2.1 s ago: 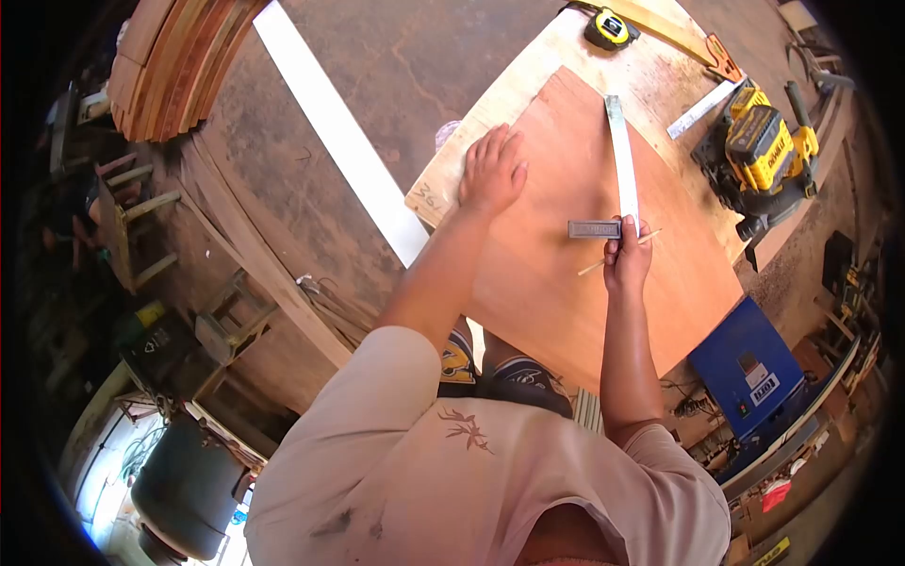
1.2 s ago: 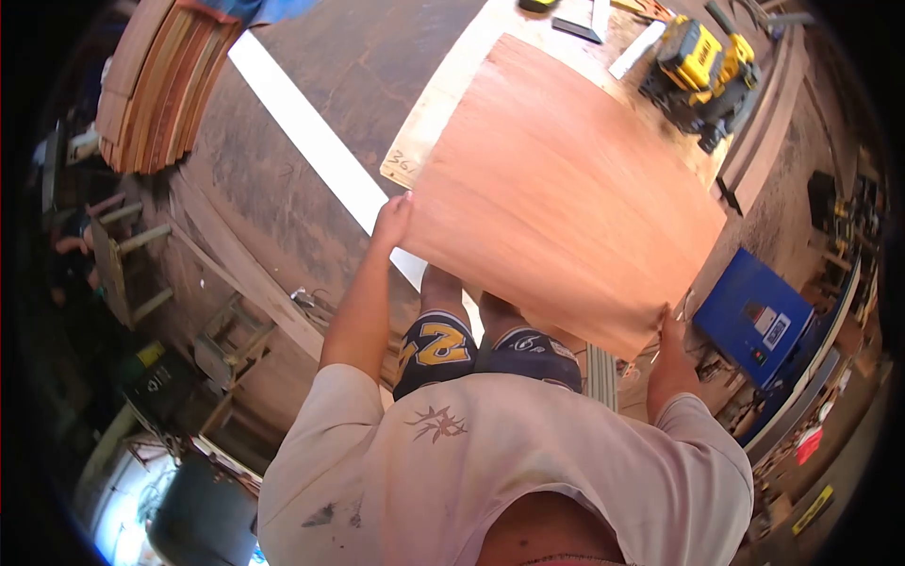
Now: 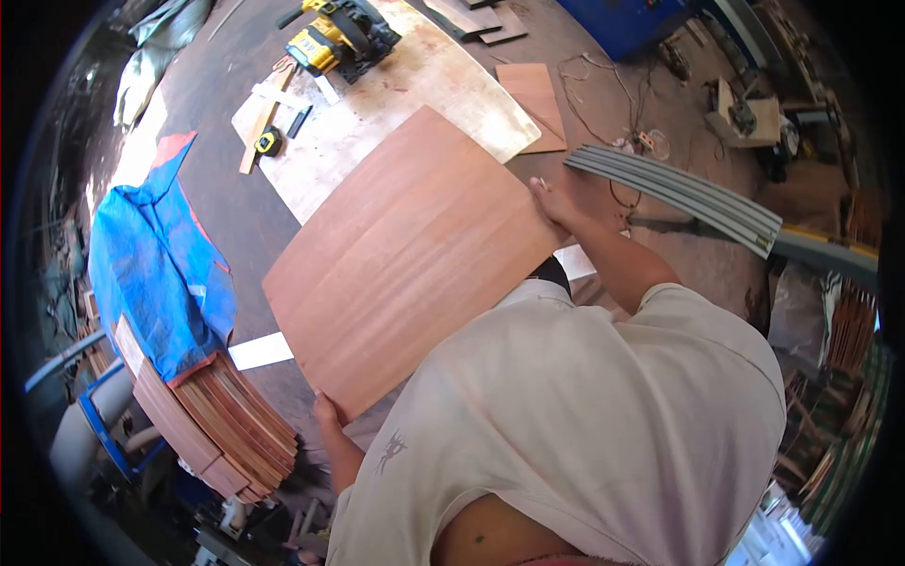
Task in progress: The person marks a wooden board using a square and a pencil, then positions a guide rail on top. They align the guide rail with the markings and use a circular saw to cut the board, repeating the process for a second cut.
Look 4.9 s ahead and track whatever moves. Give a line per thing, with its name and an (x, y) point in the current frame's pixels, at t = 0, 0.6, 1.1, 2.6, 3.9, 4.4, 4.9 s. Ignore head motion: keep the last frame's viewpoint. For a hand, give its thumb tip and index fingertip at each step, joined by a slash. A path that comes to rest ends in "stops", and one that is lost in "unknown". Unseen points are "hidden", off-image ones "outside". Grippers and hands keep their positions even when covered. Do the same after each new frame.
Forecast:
large reddish wooden board: (406, 255) (398, 262) (282, 298) (525, 110) (393, 211) (428, 247) (457, 239)
left hand: (315, 387)/(323, 395) (300, 391)/(309, 396) (198, 469)/(209, 481) (463, 280)/(450, 280) (380, 296)/(351, 268) (413, 310)/(400, 289) (425, 304)/(422, 291)
right hand: (530, 180)/(533, 195) (528, 188)/(528, 203) (441, 220)/(444, 224) (664, 52)/(636, 5) (570, 218)/(554, 165) (607, 165)/(584, 136) (606, 109)/(586, 120)

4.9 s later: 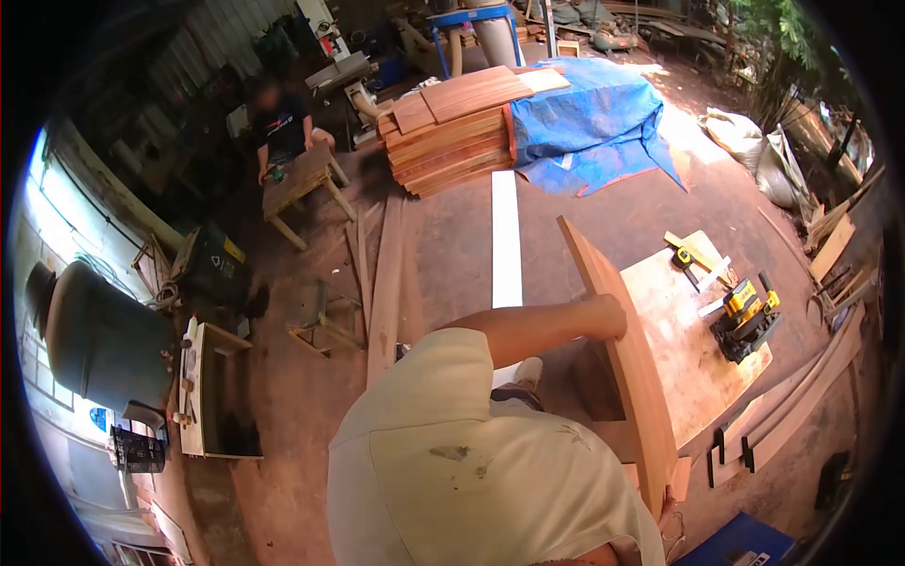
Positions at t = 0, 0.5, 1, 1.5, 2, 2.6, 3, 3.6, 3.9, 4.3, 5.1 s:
large reddish wooden board: (636, 368) (678, 338) (678, 306) (672, 336) (663, 366) (659, 360) (655, 348) (651, 352) (658, 358) (655, 352) (669, 375)
left hand: (606, 336)/(612, 337) (682, 313)/(690, 297) (650, 204)/(648, 172) (635, 227)/(638, 237) (631, 271)/(620, 274) (628, 277)/(619, 266) (610, 324)/(615, 299) (601, 382)/(606, 350) (602, 381)/(606, 351) (604, 376)/(608, 343) (614, 367)/(611, 372)
right hand: (685, 496)/(677, 483) (725, 485)/(714, 480) (735, 482)/(717, 481) (715, 495)/(714, 489) (714, 464)/(709, 467) (702, 434)/(692, 453) (705, 430)/(700, 443) (685, 460)/(678, 465) (689, 453)/(681, 464) (694, 444)/(679, 458) (665, 463)/(656, 465)

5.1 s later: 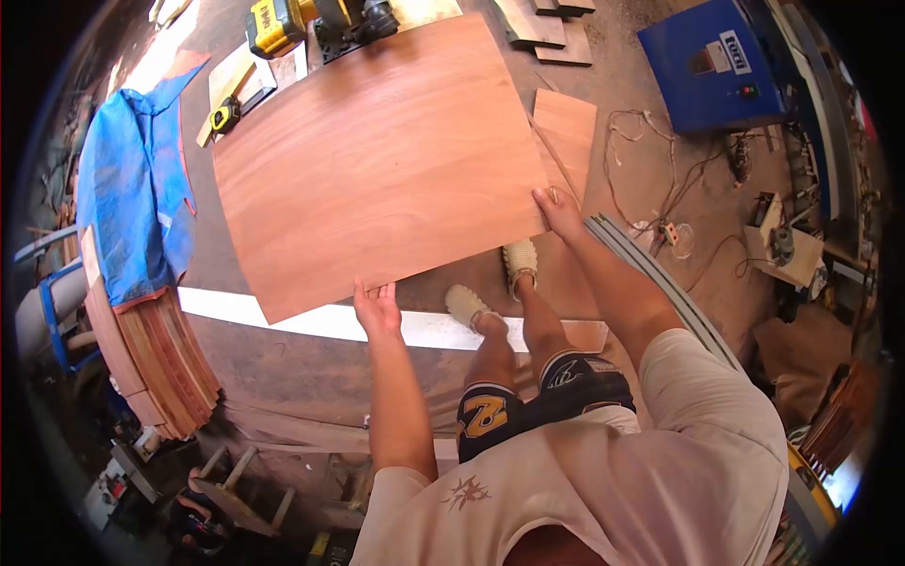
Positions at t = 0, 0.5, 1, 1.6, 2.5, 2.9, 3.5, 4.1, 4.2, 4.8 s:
large reddish wooden board: (382, 170) (374, 160) (394, 168) (369, 154) (377, 157) (377, 163) (368, 157) (367, 157) (369, 159) (370, 169)
pale wooden pencil: (554, 195) (549, 184) hidden hidden (542, 177) hidden hidden hidden hidden hidden
left hand: (354, 278)/(367, 269) (349, 269)/(361, 265) (407, 254)/(410, 245) (359, 261)/(389, 249) (413, 244)/(432, 235) (379, 260)/(396, 245) (400, 250)/(408, 244) (369, 258)/(374, 267) (375, 254)/(379, 264) (338, 202)/(341, 199)
right hand: (538, 189)/(537, 200) (532, 182)/(534, 190) (530, 183)/(535, 183) (526, 180)/(548, 185) (525, 185)/(549, 191) (530, 182)/(550, 185) (527, 181)/(549, 184) (527, 182)/(548, 185) (525, 181)/(548, 186) (388, 128)/(395, 146)

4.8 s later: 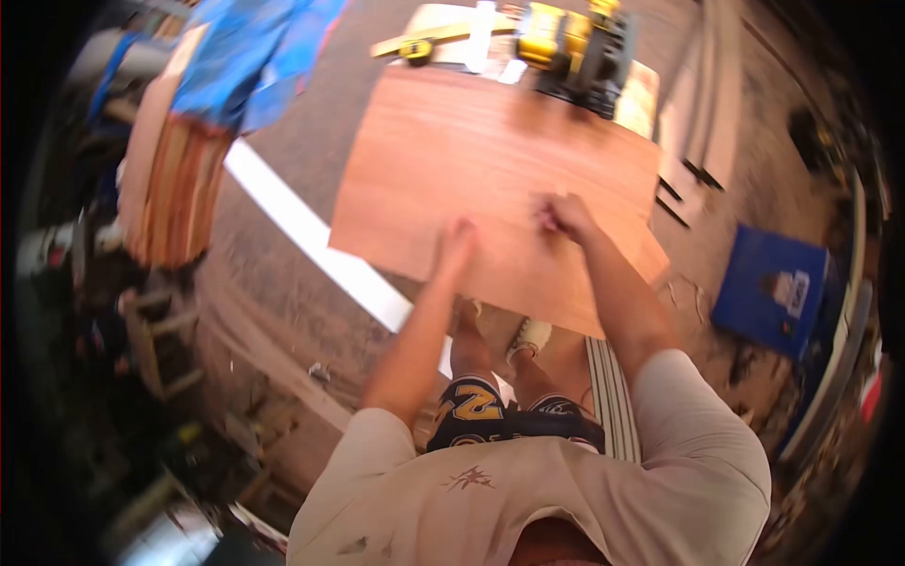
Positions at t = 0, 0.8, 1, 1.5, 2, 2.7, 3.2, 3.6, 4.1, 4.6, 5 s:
large reddish wooden board: (502, 191) (502, 191) (502, 191) (502, 191) (498, 202) (491, 213) (487, 212) (478, 219) stops
metal try square: (478, 47) (487, 45) (471, 24) (440, 138) (356, 227) (346, 195) (583, 183) (651, 186) (651, 177) (642, 183) (646, 186)
pale wooden pencil: hidden (551, 191) (548, 187) (551, 202) (658, 221) (645, 243) (669, 159) (652, 227) (647, 231) (648, 226) (649, 222)
left hand: (473, 219)/(475, 217) (488, 69)/(473, 58) (489, 47)/(472, 41) (461, 188)/(431, 149) (387, 241)/(380, 241) (357, 204)/(341, 211) (566, 169)/(533, 175) (661, 158)/(649, 144) (643, 150)/(639, 127) (633, 149)/(624, 134) (649, 167)/(638, 138)
right hand: (550, 196)/(545, 214) (523, 172)/(532, 193) (524, 171)/(532, 191) (523, 173)/(534, 197) (635, 213)/(648, 211) (636, 229)/(648, 225) (655, 150)/(654, 156) (646, 220)/(651, 214) (641, 223)/(649, 214) stops

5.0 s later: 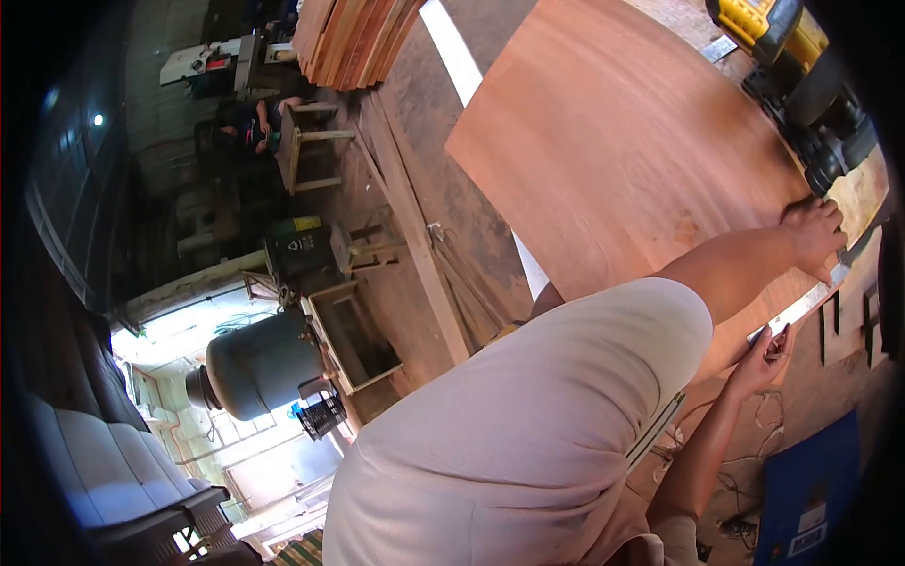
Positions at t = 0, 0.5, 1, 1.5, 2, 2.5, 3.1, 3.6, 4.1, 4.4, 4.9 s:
pale wooden pencil: (778, 344) (778, 340) (787, 388) (814, 342) (830, 329) (832, 345) (821, 339) (820, 342) (810, 359) (816, 370) (828, 375)
right hand: (769, 329)/(786, 325) (775, 320)/(792, 322) (793, 374)/(793, 362) (819, 342)/(821, 329) (847, 310)/(850, 297) (847, 305)/(846, 293) (816, 299)/(817, 292) (816, 300)/(818, 294) (817, 319)/(813, 306) (829, 326)/(827, 315) (847, 321)/(850, 313)

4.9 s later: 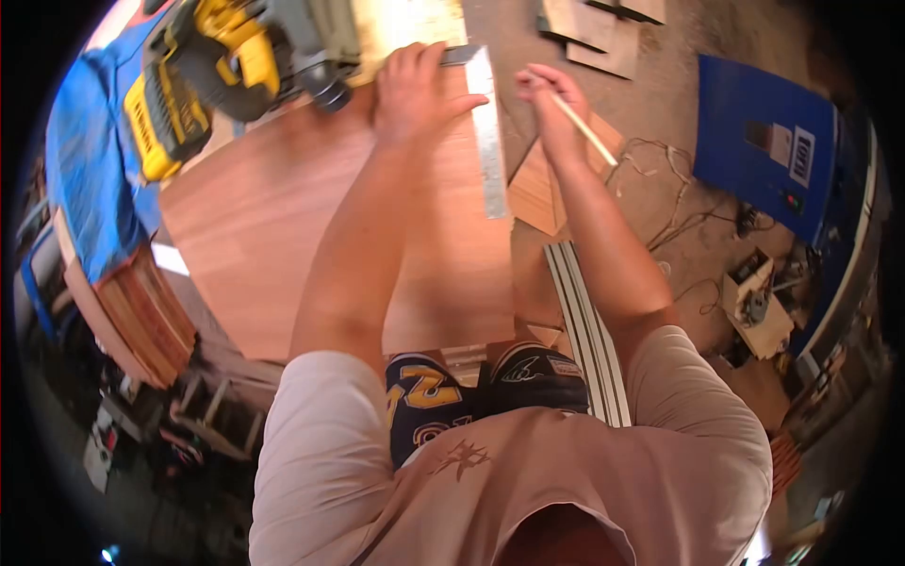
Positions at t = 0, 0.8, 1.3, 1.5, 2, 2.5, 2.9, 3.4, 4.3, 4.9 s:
pale wooden pencil: (581, 127) (535, 113) (531, 113) (529, 110) (529, 126) (527, 111) (534, 155) (542, 138) (550, 136) (539, 144)
left hand: (479, 98)/(443, 47) (480, 100)/(451, 47) (483, 102)/(449, 48) (480, 100)/(449, 48) (478, 100)/(452, 48) (479, 100)/(450, 49) (482, 102)/(448, 48) (477, 105)/(440, 52) (476, 108)/(438, 61) (489, 178)/(479, 107)
right hand: (530, 78)/(528, 68) (499, 84)/(496, 72) (498, 83)/(497, 70) (497, 81)/(498, 69) (498, 93)/(497, 81) (497, 83)/(497, 72) (500, 118)/(499, 106) (501, 119)/(503, 113) (503, 122)/(498, 118) (492, 127)/(488, 136)

